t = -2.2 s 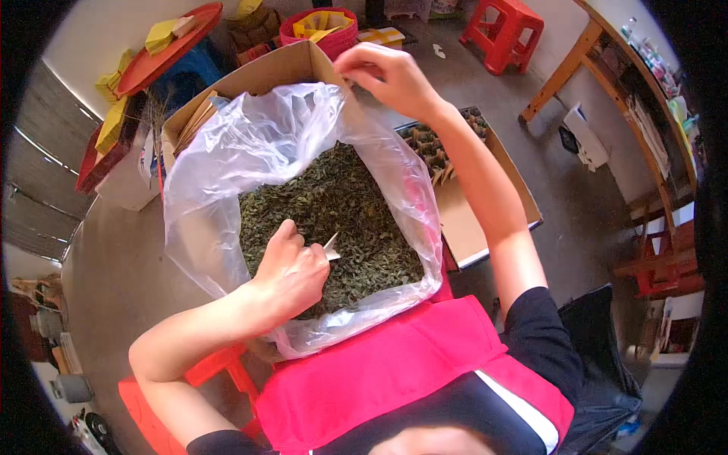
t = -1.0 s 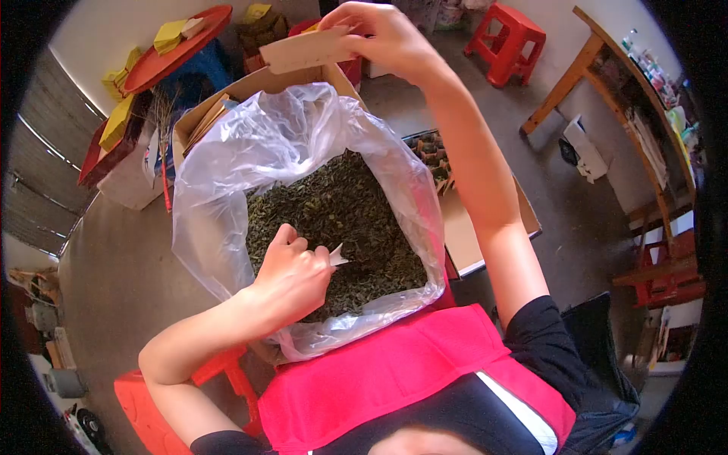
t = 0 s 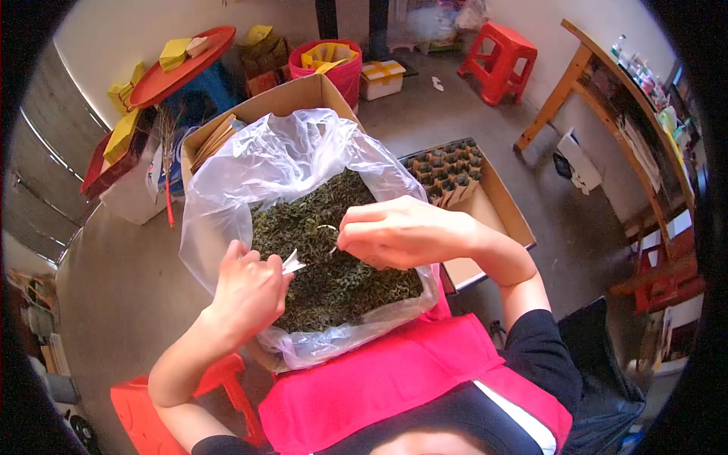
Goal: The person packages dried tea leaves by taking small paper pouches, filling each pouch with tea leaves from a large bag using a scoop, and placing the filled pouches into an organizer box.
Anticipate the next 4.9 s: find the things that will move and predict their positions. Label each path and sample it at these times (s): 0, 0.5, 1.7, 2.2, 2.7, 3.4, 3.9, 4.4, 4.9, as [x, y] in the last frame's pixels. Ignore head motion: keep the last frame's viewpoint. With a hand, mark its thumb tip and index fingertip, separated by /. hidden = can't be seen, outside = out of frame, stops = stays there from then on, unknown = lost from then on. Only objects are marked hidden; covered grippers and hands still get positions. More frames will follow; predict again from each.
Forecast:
white soup spoon: [296, 260] [290, 261] [284, 285] [314, 282] hidden hidden [331, 266] hidden hidden
kraft paper pouch: [355, 258] hidden [349, 249] [341, 266] [345, 273] [346, 268] [350, 255] hidden hidden
left hand: [287, 276]/[270, 278] [282, 275]/[264, 278] [271, 301]/[251, 306] [288, 288]/[276, 285] [313, 276]/[306, 270] [310, 273]/[304, 261] [296, 268]/[288, 261] [311, 283]/[308, 278] [321, 285]/[317, 284]
right hand: [368, 253]/[349, 245] [342, 281]/[337, 267] [353, 274]/[351, 264] [347, 287]/[345, 271] [348, 280]/[345, 262] [347, 277]/[338, 254] [346, 277]/[349, 263] [348, 278]/[348, 261] [349, 283]/[344, 260]

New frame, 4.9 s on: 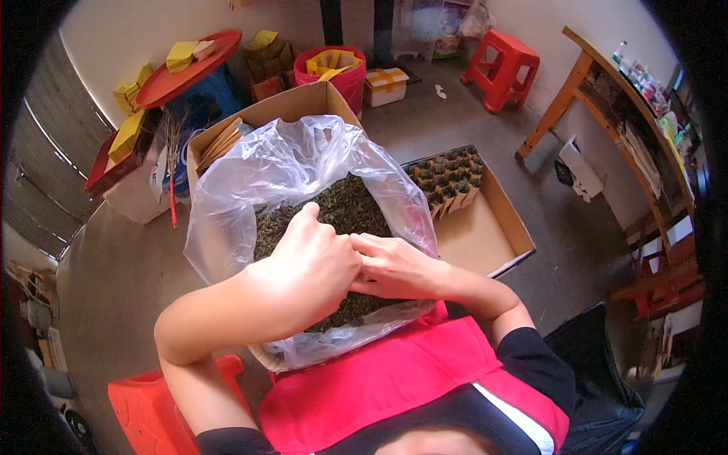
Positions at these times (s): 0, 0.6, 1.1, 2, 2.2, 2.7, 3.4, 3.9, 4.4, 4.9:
white soup spoon: hidden [285, 288] [299, 288] [298, 292] [297, 294] [299, 295] [331, 266] [347, 266] stops
kraft paper pouch: hidden [357, 250] [487, 201] [491, 189] [487, 190] [487, 189] [483, 179] stops
left hand: [323, 285]/[319, 284] [251, 318]/[235, 322] [265, 309]/[248, 309] [267, 309]/[253, 306] [265, 309]/[252, 307] [269, 312]/[253, 311] [307, 295]/[305, 291] [330, 284]/[325, 282] stops
right hand: [349, 285]/[346, 262] [366, 275]/[346, 226] [468, 223]/[496, 167] [481, 192]/[497, 184] [479, 192]/[491, 184] [483, 193]/[490, 181] [398, 114]/[391, 103] [307, 154]/[285, 136] [298, 136]/[297, 132] [305, 74]/[297, 64]

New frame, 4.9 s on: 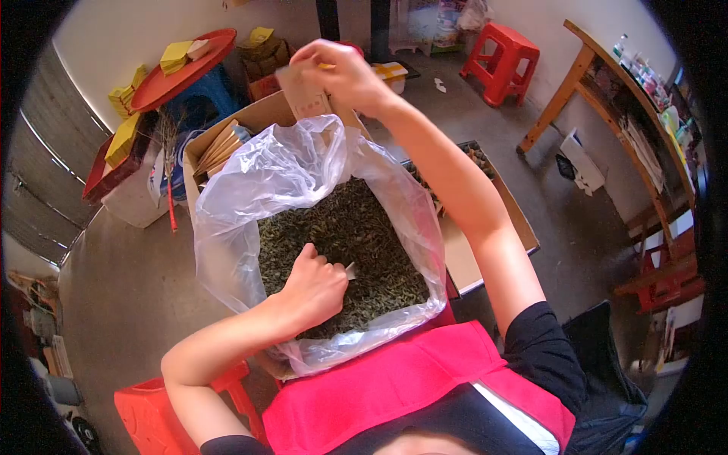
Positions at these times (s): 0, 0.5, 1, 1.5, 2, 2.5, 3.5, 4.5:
white soup spoon: [350, 271] [346, 266] [293, 260] [268, 286] [289, 294] [305, 289] [319, 277] [337, 270]
kraft paper pouch: [304, 93] [376, 225] [355, 271] [335, 261] [329, 286] [336, 281] [333, 270] [360, 268]
left hand: [335, 288]/[327, 287] [340, 279]/[322, 278] [286, 277]/[267, 281] [256, 309]/[235, 312] [268, 307]/[249, 310] [279, 298]/[259, 293] [287, 278]/[280, 274] [298, 276]/[287, 272]
right hand: [302, 73]/[294, 62] [391, 189]/[381, 177] [358, 292]/[358, 266] [338, 282]/[336, 266] [332, 302]/[331, 287] [333, 297]/[336, 278] [339, 288]/[331, 275] [348, 286]/[339, 255]

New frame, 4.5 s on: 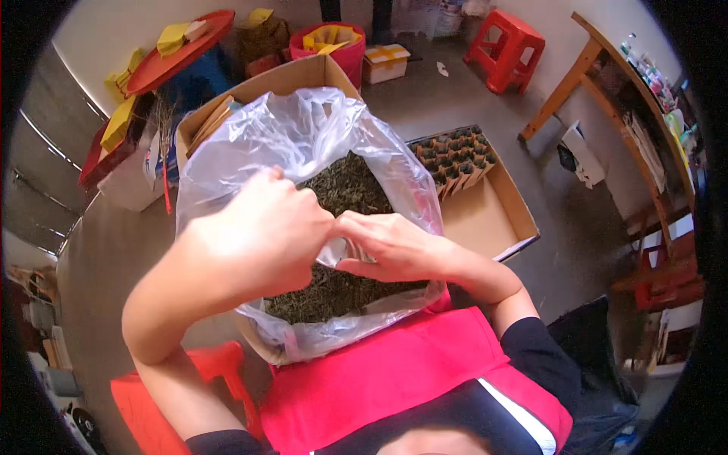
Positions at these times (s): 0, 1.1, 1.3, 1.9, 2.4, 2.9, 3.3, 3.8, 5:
white soup spoon: [331, 251] [325, 276] [317, 270] [318, 266] [309, 265] [302, 266] stops
kraft paper pouch: [356, 249] [350, 238] [351, 241] [354, 241] [352, 242] [473, 192] [468, 205] [438, 205] hidden
left hand: [290, 257]/[279, 253] [280, 296]/[256, 292] [274, 290]/[250, 289] [276, 288]/[253, 285] [264, 286]/[242, 282] [261, 292]/[238, 288] [264, 291]/[246, 288] [266, 284]/[249, 284] [269, 285]/[253, 285]
right hand: [343, 268]/[334, 236] [352, 259]/[351, 226] [351, 262]/[351, 229] [362, 259]/[345, 228] [367, 262]/[342, 227] [454, 216]/[468, 156] [458, 212]/[474, 195] [430, 214]/[443, 197] [454, 172]/[455, 164]

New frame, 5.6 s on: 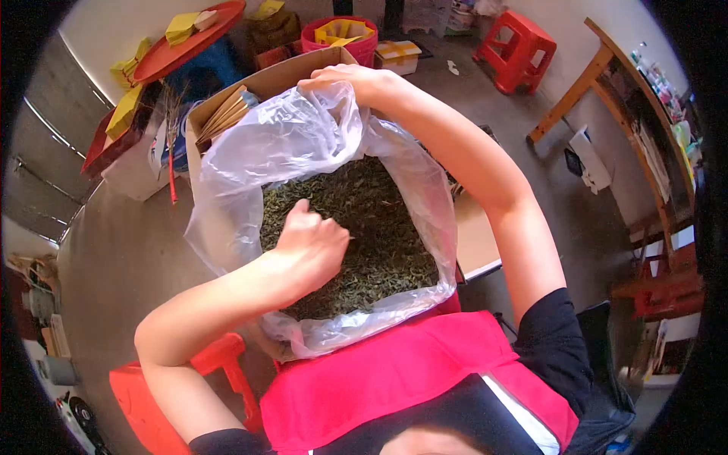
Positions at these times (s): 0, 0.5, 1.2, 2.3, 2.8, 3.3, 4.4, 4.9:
white soup spoon: hidden hidden [348, 250] [295, 263] [297, 265] [279, 259] [274, 262] [263, 273]
kraft paper pouch: hidden hidden [319, 50] [361, 249] [370, 262] [354, 267] [370, 239] [345, 240]
left hand: [325, 256]/[321, 257] [345, 246]/[335, 244] [343, 256]/[326, 254] [294, 273]/[274, 274] [296, 276]/[277, 275] [278, 270]/[258, 273] [272, 272]/[255, 276] [261, 286]/[240, 290]
right hand: [321, 107]/[305, 93] [316, 124]/[295, 121] [330, 40]/[328, 41] [371, 249]/[348, 231] [379, 277]/[351, 268] [374, 286]/[364, 278] [384, 263]/[374, 246] [351, 270]/[349, 234]

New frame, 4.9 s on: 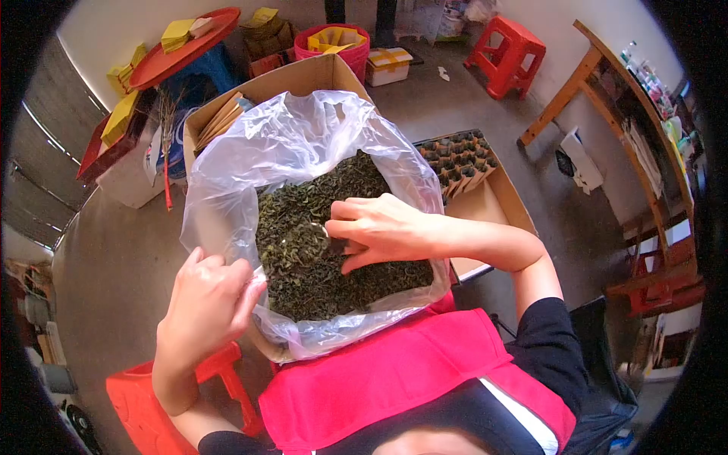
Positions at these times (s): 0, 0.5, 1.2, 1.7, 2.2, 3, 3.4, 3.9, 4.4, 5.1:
white soup spoon: [260, 274] [277, 280] hidden hidden hidden [340, 266] [337, 261] [328, 252] [298, 251] [331, 246]
kraft paper pouch: [340, 241] [360, 248] [346, 259] [352, 266] [362, 259] [363, 257] [364, 259] [366, 252] [370, 233] [373, 247]
left hand: [259, 287]/[239, 291] [273, 289]/[250, 296] [290, 269]/[278, 266] [309, 258]/[304, 249] [310, 247]/[306, 240] [289, 265]/[280, 261] [292, 264]/[282, 257] [276, 268]/[266, 262] [242, 280]/[224, 277] [275, 277]/[262, 276]
right hand: [347, 271]/[344, 236] [352, 267]/[347, 241] [341, 281]/[335, 249] [343, 284]/[335, 253] [344, 281]/[339, 245] [365, 264]/[350, 242] [353, 262]/[359, 238] [369, 269]/[359, 244] [375, 259]/[367, 221] [367, 272]/[344, 225]

